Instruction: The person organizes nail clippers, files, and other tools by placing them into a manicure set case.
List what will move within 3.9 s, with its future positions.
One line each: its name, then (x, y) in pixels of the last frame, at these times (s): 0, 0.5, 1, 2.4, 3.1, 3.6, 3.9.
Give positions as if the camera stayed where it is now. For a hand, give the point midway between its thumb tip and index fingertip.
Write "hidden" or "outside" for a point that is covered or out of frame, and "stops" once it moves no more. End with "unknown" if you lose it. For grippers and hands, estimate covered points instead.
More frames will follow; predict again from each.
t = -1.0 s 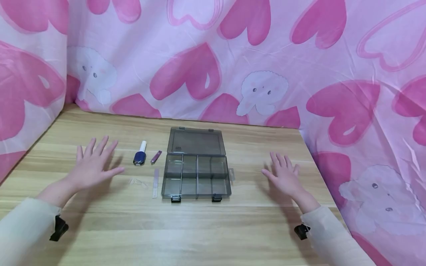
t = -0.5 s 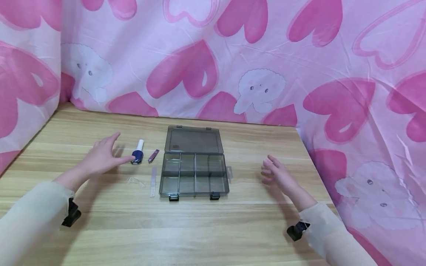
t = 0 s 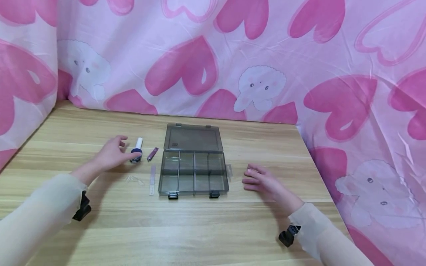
blue nail polish bottle with white cap: (137, 152) (137, 152) (138, 150) (146, 142) (168, 138) (189, 143) (200, 147)
left hand: (132, 145) (139, 148) (138, 151) (144, 145) (165, 141) (186, 145) (197, 150)
right hand: (250, 170) (235, 174) (229, 177) stops

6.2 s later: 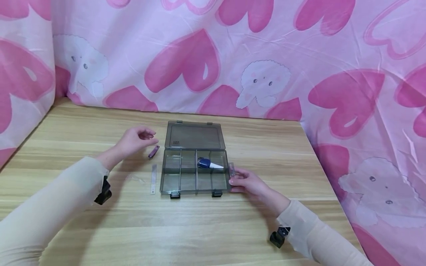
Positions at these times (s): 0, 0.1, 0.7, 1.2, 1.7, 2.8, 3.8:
purple nail clipper: (154, 151) (154, 151) (154, 150) (153, 149) (153, 140) (183, 149) (190, 160)
left hand: (155, 138) (154, 141) (153, 153) (150, 150) (150, 140) (180, 148) (189, 157)

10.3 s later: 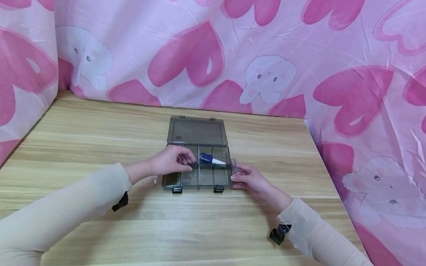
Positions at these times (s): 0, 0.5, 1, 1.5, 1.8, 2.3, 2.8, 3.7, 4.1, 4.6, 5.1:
clear artificial nail tip: (138, 171) (138, 171) (138, 171) (138, 171) (138, 171) (140, 168) (142, 167) (153, 153) (162, 152) (178, 155) (191, 163)
left hand: (193, 167) (166, 158) (145, 160) (140, 168) (139, 169) (139, 169) (139, 168) (149, 154) (159, 153) (175, 156) (189, 164)

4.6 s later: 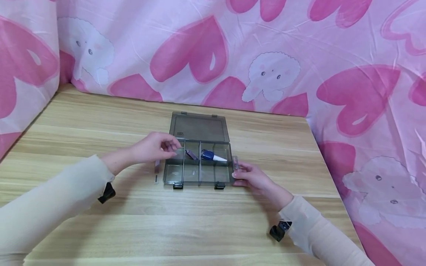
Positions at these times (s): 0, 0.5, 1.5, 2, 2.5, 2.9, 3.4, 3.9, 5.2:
clear artificial nail tip: (180, 151) (193, 160) (192, 171) stops
clear artificial nail tip: (146, 169) (146, 169) (146, 169) (146, 169) (146, 169) (146, 171) (150, 166) (156, 162) (182, 162)
left hand: (177, 152) (190, 161) (176, 159) (151, 163) (146, 173) (144, 172) (147, 169) (152, 165) (180, 164)

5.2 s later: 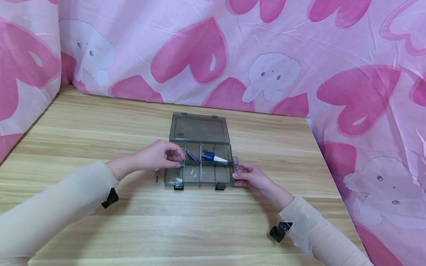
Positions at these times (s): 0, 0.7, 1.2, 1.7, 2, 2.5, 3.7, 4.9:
clear artificial nail tip: (183, 163) (194, 168) (190, 176) stops
translucent nail file: (157, 174) (157, 174) (157, 174) (157, 174) (158, 169) (156, 168) (153, 164) (190, 160)
left hand: (181, 164) (194, 170) (196, 169) (163, 158) (160, 163) (156, 169) (148, 168) (183, 161)

